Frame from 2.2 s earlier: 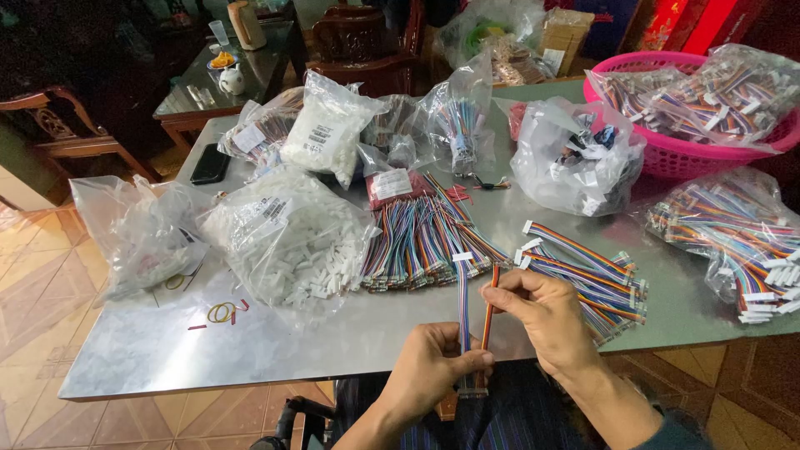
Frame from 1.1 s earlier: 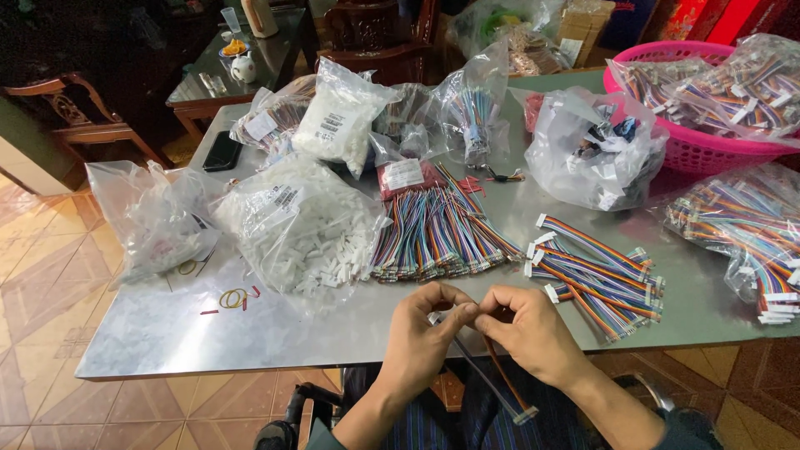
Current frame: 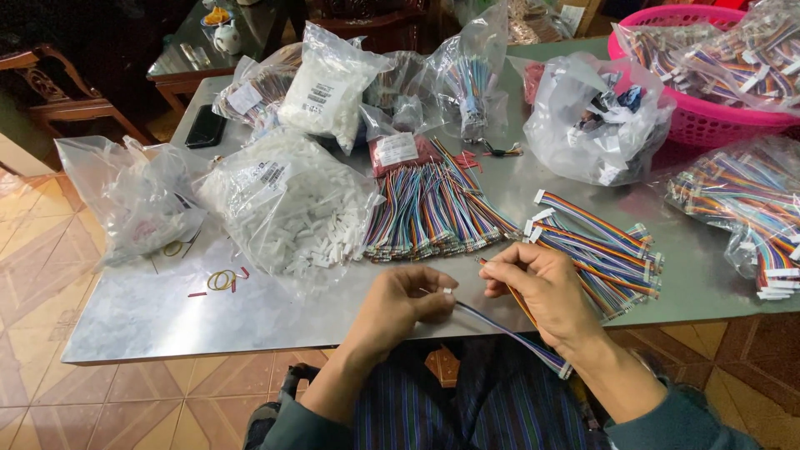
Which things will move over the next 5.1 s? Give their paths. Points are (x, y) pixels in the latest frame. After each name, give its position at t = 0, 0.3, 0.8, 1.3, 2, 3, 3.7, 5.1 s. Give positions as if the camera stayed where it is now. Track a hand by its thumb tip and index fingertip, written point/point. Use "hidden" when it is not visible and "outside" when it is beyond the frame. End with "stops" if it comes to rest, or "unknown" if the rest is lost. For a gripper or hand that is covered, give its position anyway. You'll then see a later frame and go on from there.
left hand: (457, 303)/(452, 289) (452, 275)/(455, 270) (450, 272)/(455, 265) (457, 280)/(460, 271) (461, 285)/(459, 274) (456, 280)/(457, 269) (452, 280)/(456, 269) (450, 264)/(450, 258)
right hand: (484, 264)/(485, 270) (471, 275)/(470, 275) (467, 278)/(467, 283) (473, 273)/(474, 291) (473, 278)/(469, 294) (469, 281)/(468, 288) (464, 283)/(464, 292) (493, 202)/(493, 189)

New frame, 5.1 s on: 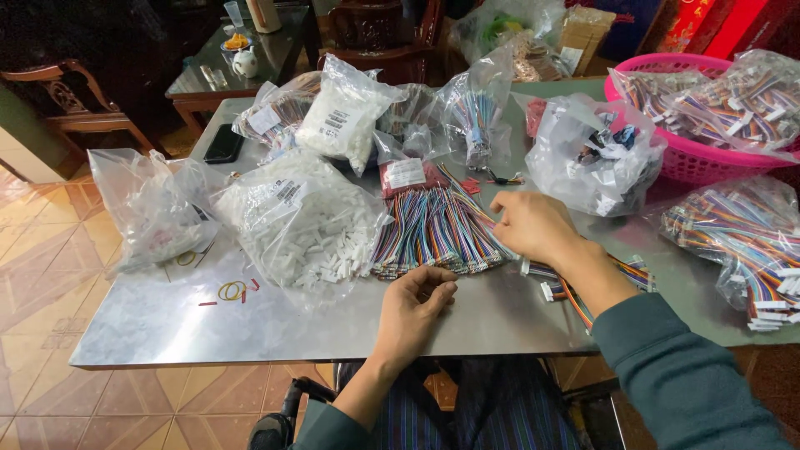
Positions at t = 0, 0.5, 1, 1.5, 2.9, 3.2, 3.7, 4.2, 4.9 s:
rainbow ribbon cable: hidden (457, 267) (469, 265) (433, 254) (476, 282) (485, 288) (506, 319) (483, 350) (486, 374)
rainbow ribbon cable: hidden (463, 260) (478, 260) (469, 251) (485, 238) stops
left hand: (455, 284)/(455, 278) (460, 293)/(459, 302) (457, 306)/(454, 312) (427, 290)/(414, 294) (468, 331)/(449, 293) (472, 338)/(458, 288) (492, 362)/(483, 311) (468, 308)/(467, 298) (467, 310)/(459, 320)
right hand: (496, 226)/(496, 215) (465, 291)/(465, 257) (463, 265)/(466, 289) (475, 277)/(470, 272) (457, 320)/(447, 318) (458, 316)/(468, 325) (497, 277)/(498, 285) (463, 310)/(466, 320) (455, 329)/(460, 339)

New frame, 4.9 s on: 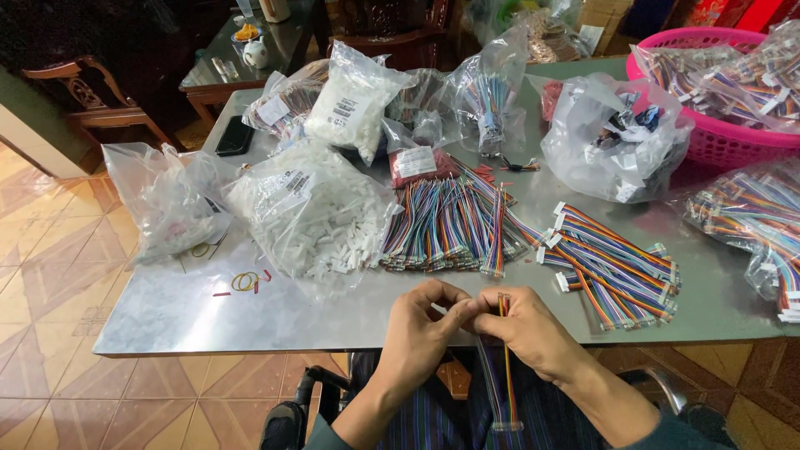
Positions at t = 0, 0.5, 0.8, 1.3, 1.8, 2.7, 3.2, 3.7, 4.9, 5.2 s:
rainbow ribbon cable: (498, 365) (495, 329) (497, 326) (502, 315) (501, 299) (490, 286) (494, 280) (489, 284) (485, 281) (482, 280)
left hand: (478, 301)/(469, 311) (449, 279)/(439, 280) (354, 257)/(354, 253) (425, 275)/(436, 271) (449, 274)/(456, 259) (453, 272)/(460, 264) (456, 284)/(459, 262) (456, 284)/(456, 266) (455, 284)/(457, 265) (455, 272)/(461, 275)
right hand: (466, 319)/(471, 330) (464, 293)/(466, 303) (465, 290)/(468, 304) (465, 280)/(478, 296) (473, 280)/(478, 293) (469, 290)/(482, 304) (479, 286)/(489, 299) (466, 284)/(470, 300) (471, 286)/(468, 297) (464, 283)/(459, 290)

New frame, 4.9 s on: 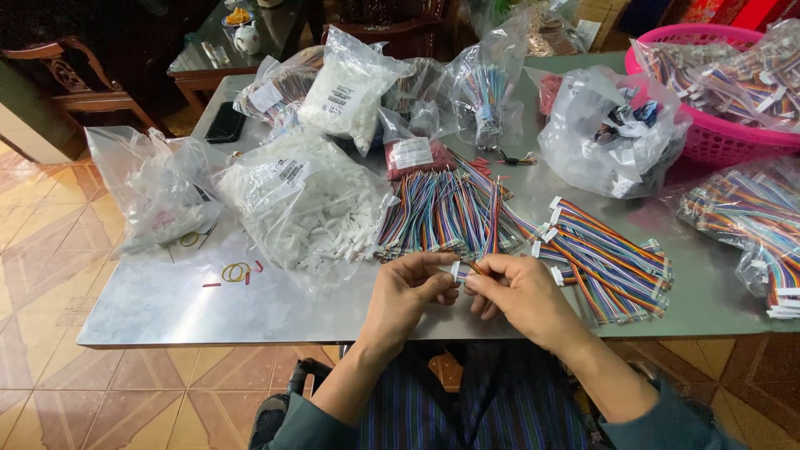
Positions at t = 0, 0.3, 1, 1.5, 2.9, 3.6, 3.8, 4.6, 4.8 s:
rainbow ribbon cable: (481, 275) (479, 274) (467, 265) (467, 263) (472, 273) (466, 256) (467, 258) (500, 294) (501, 317)
small white connector housing: (455, 269) (455, 264) (450, 247) (455, 252) (455, 256) (463, 192) (461, 194) (500, 229) (472, 254)
left hand: (452, 278)/(453, 259) (452, 266)/(457, 269) (440, 251)/(449, 263) (450, 252)/(458, 266) (449, 253)/(450, 272) (482, 308)/(480, 322) (480, 307)/(463, 327) (513, 355)/(505, 360) (481, 292)/(455, 256)
right hand: (467, 281)/(464, 291) (461, 277)/(456, 284) (454, 266)/(448, 276) (457, 262)/(451, 271) (457, 272)/(457, 281) (472, 291)/(470, 289) (470, 299)/(470, 300) (505, 246)/(505, 250) (485, 262)/(484, 269)

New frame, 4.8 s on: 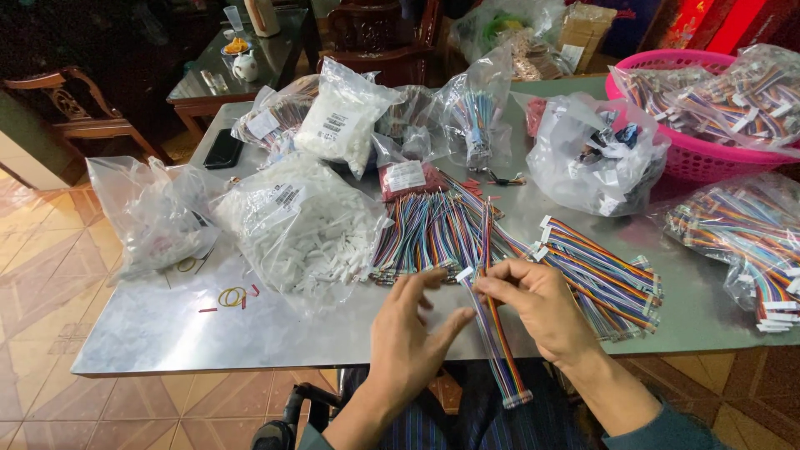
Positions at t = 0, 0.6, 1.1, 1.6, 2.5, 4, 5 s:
rainbow ribbon cable: (495, 337) (502, 347) (510, 357) (511, 357) (515, 363) (509, 343) (492, 329)
small white connector housing: (465, 275) (444, 305) (451, 295) stops
left hand: (474, 313)/(448, 277) (447, 291)/(448, 290) (449, 288)/(454, 288) (451, 290)/(456, 290) (459, 296)/(461, 288) stops
right hand: (478, 282)/(477, 290) (466, 295)/(468, 305) (465, 301)/(465, 305) (464, 303)/(466, 310) (471, 302)/(473, 312) (471, 299)/(474, 312) (466, 299)/(463, 309)

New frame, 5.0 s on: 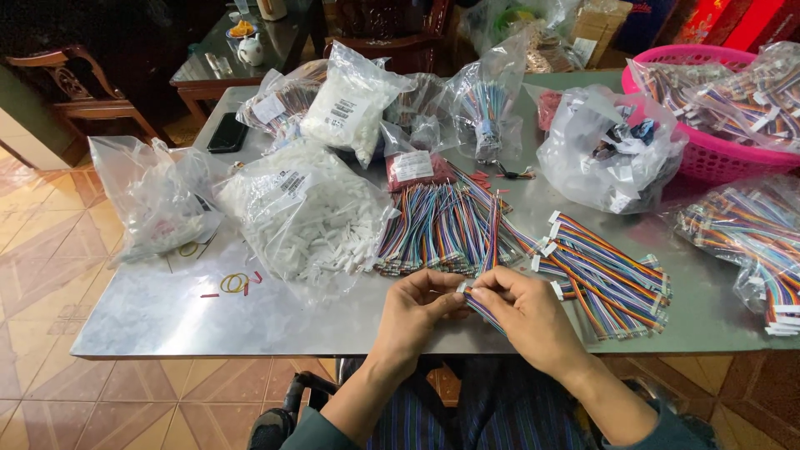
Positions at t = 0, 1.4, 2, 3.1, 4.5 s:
rainbow ribbon cable: (492, 233) (492, 233) (497, 234) (478, 265) (493, 279)
pile of rainbow cables with white connectors: (602, 275) (597, 264) (649, 262) stops
left hand: (465, 294)/(463, 285) (448, 279)/(450, 271) (450, 285)/(456, 283) (469, 313)/(461, 324) (484, 325)/(476, 339)
right hand: (472, 291)/(469, 301) (560, 296)/(572, 223) (496, 263)/(512, 263) (469, 299)/(462, 296) (480, 292)/(477, 296)

